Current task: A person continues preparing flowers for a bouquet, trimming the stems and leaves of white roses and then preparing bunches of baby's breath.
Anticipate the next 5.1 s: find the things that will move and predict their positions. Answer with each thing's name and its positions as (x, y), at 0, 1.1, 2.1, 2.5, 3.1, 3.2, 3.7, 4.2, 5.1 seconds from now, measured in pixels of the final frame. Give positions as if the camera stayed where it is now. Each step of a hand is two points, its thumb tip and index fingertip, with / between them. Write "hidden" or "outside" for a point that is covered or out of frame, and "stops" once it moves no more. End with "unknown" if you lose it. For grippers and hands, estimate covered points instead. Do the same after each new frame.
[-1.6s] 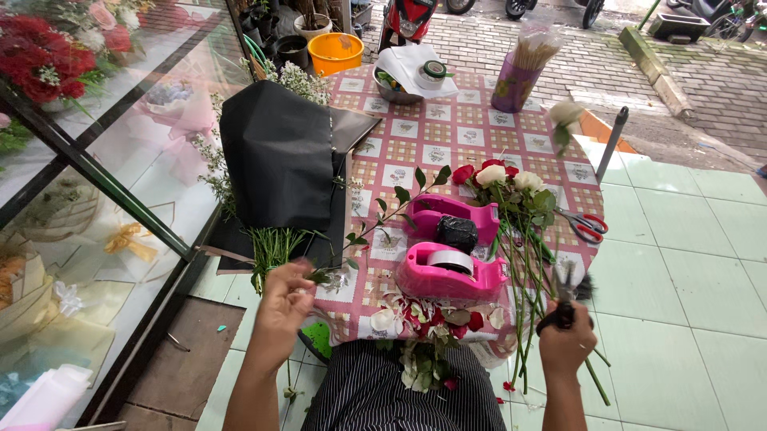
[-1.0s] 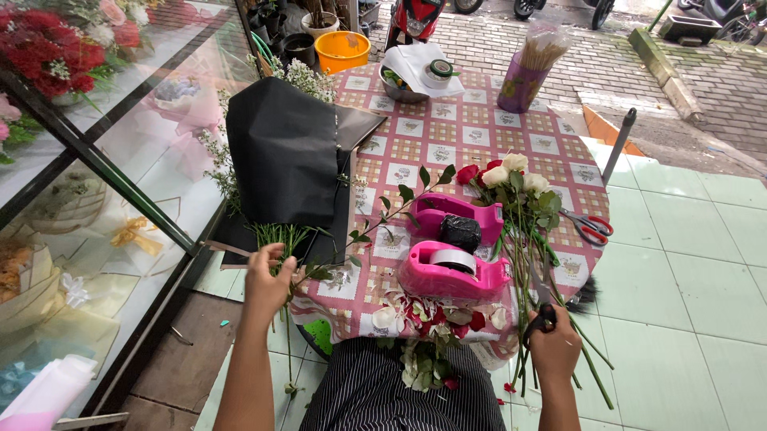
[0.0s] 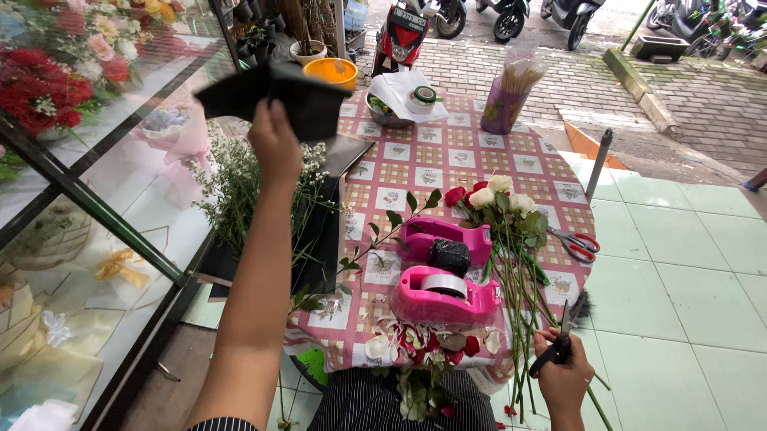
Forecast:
black-handled scissors: (560, 342) (570, 295) (561, 280) (547, 294) stops
folded black wrapping paper: (278, 98) (368, 188) stops
large bunch of baby's breath: (258, 198) (258, 198) (250, 190) (278, 202) (308, 235) (309, 233) (313, 226) (317, 229) (320, 230)
left hand: (274, 103)/(285, 107) (318, 196)/(315, 191) (260, 302)/(246, 295) (283, 324)/(247, 306) (288, 325)/(279, 323) (301, 328)/(294, 322) (282, 314)/(279, 308) (284, 304)/(284, 306) (296, 314)/(305, 308)
right hand: (539, 335)/(549, 332) (558, 314)/(572, 286) (555, 279)/(578, 274) (528, 252)/(535, 243) (328, 316)/(340, 306) (331, 301)/(344, 300) (320, 313)/(346, 295) (317, 325)/(343, 291) (315, 338)/(318, 333)

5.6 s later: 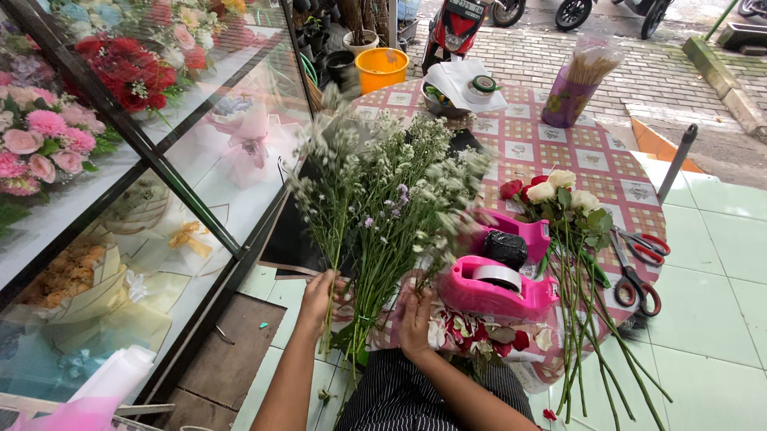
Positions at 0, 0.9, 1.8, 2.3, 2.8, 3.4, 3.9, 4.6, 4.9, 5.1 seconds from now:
thin baby's breath sprig: (441, 227) (418, 223) (409, 216) (406, 219) (431, 236) (418, 255) (439, 273) (463, 321) (440, 292) (438, 274)
left hand: (329, 272)/(341, 273) (352, 290)/(348, 294) (363, 275)/(361, 286) (371, 271)/(371, 282) (396, 267)/(398, 266) (443, 279)/(447, 278) (448, 296)/(471, 277) (456, 324)/(455, 324) (447, 301)/(442, 293) (459, 277)/(454, 279)
right hand: (413, 296)/(407, 289) (413, 274)/(417, 258) (435, 259)/(432, 244) (397, 292)/(392, 286) (455, 314)/(445, 306) (466, 338)/(462, 331) (488, 285)/(480, 286) (599, 305)/(593, 311) outside (511, 302)/(497, 298)

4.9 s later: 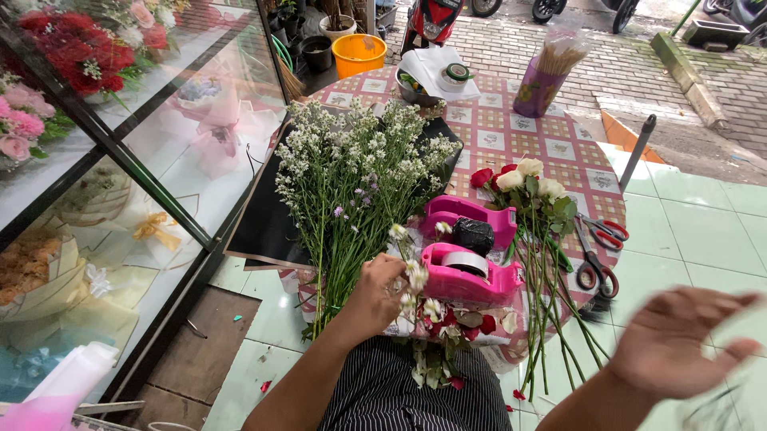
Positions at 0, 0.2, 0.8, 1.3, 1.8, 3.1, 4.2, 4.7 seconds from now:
bunch of red and white roses: (536, 236) (536, 236) (536, 236) (536, 236) (542, 235) (548, 175) (560, 178) (560, 178)
green-handled pruning shears: (554, 250) (554, 250) (554, 250) (554, 250) (554, 250) (554, 250) (565, 230) (612, 246)
thin baby's breath sprig: (411, 278) (409, 260) (401, 264) (310, 238) (347, 251) (352, 240) (371, 254) (390, 258)
left hand: (418, 287)/(413, 279) (429, 262)/(426, 265) (414, 258)/(406, 251) (294, 220)/(293, 214) (357, 248)/(360, 245) (354, 240)/(356, 234) (379, 249)/(382, 244) (400, 257)/(396, 256)
right hand: (744, 338)/(733, 303) (480, 286)/(467, 283) (434, 309)/(424, 325) (475, 386)/(459, 368) (522, 279)/(568, 290) (583, 199)/(600, 163) (546, 257)/(557, 252) (571, 236)/(584, 222)

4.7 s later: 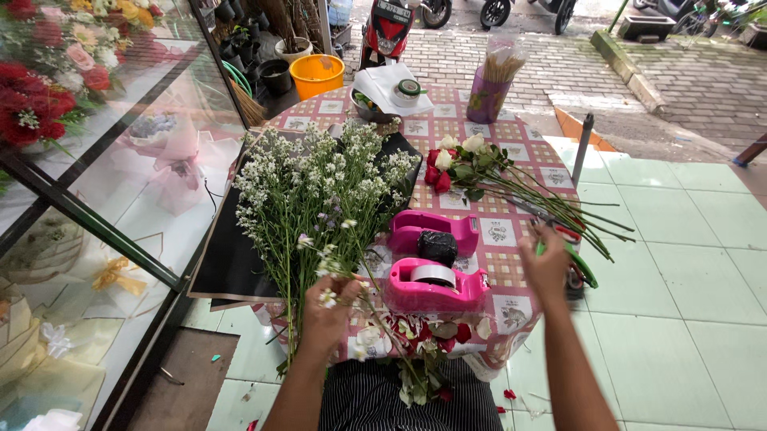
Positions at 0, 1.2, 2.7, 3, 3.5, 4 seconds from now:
thin baby's breath sprig: (350, 285) (487, 256) (476, 263) stops
branched baby's breath stem: hidden hidden (272, 224) (273, 221) (278, 210) (265, 199)
left hand: (358, 283)/(356, 283) (375, 269)/(377, 277) (291, 273)/(284, 271) (279, 286)/(275, 291) (287, 283)/(282, 284) (271, 278)/(270, 283)
right hand: (523, 241)/(535, 225) (499, 285)/(503, 276) (502, 305)/(512, 292) (500, 307)/(502, 295) stops

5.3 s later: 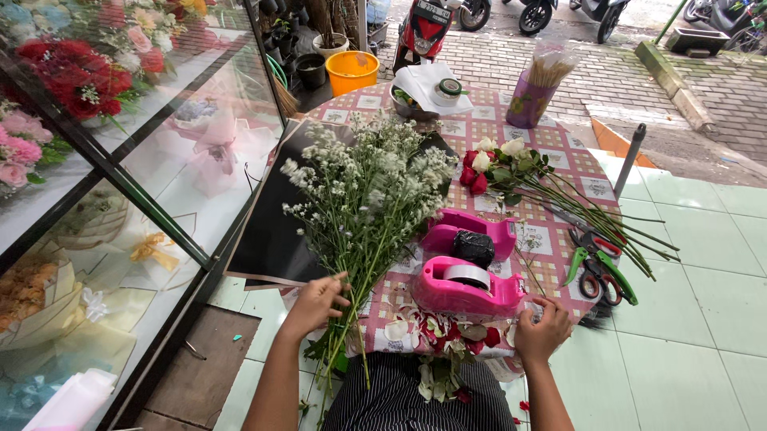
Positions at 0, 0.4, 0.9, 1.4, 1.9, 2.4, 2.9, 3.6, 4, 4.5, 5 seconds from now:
branched baby's breath stem: (348, 227) (342, 231) (341, 230) (275, 193) (223, 179) (372, 212) (464, 244) (466, 274) (470, 334) (391, 244) (341, 234)
long baby's breath stem: (383, 233) (383, 233) (383, 233) (413, 220) (398, 200) (388, 225) stops
bushy baby's breath sprig: hidden hidden hidden hidden hidden hidden hidden hidden (606, 315) (599, 355) (574, 234)
left hand: (339, 283)/(347, 273) (340, 275)/(339, 282) (334, 295)/(331, 277) (323, 271)/(329, 264) (273, 277)/(270, 265) (313, 295)/(318, 291) (327, 308)/(346, 294) (342, 311)/(354, 296) (412, 363)/(420, 339) (362, 309)/(364, 302) (375, 298)/(360, 267)
right hand: (530, 313)/(534, 303) (480, 304)/(487, 297) (354, 286)/(360, 282) (375, 296)/(365, 286) (380, 251)/(416, 221) (506, 281)/(513, 278) (491, 245)/(477, 237) (521, 265)/(489, 244) (553, 267)/(549, 277) (664, 306)/(660, 299) (597, 315)/(603, 311)

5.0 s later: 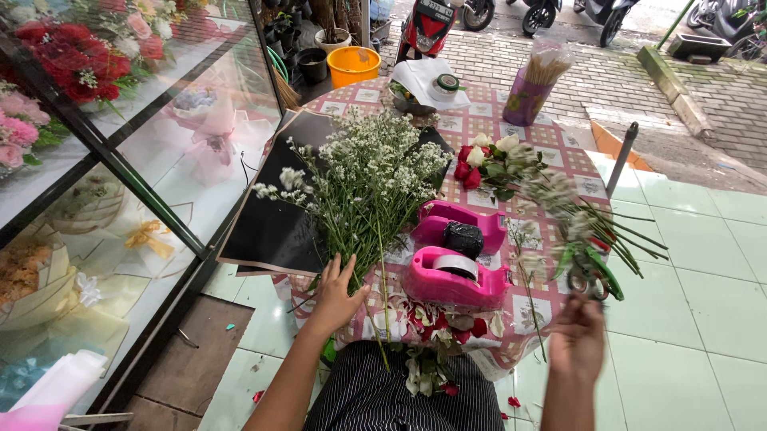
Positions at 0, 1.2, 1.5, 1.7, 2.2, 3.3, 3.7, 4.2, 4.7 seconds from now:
bushy baby's breath sprig: (566, 227) (436, 243) (428, 247) (407, 254) (403, 257) (310, 216) (425, 267) (397, 281) (553, 238)
left hand: (367, 286)/(354, 255) (447, 274)/(441, 271) (426, 289)/(427, 275) (425, 292)/(413, 279) (424, 280)/(405, 265) (344, 243)/(345, 242) (431, 308)/(425, 297) (416, 318)/(415, 315) (351, 280)/(354, 279)
right hand: (585, 307)/(592, 304) (453, 315)/(454, 294) (436, 305)/(437, 320) (433, 319)/(437, 337) (449, 338)/(451, 359) (676, 390)/(726, 405) (465, 354)/(453, 333) (419, 367)/(413, 369) (544, 288)/(547, 286)

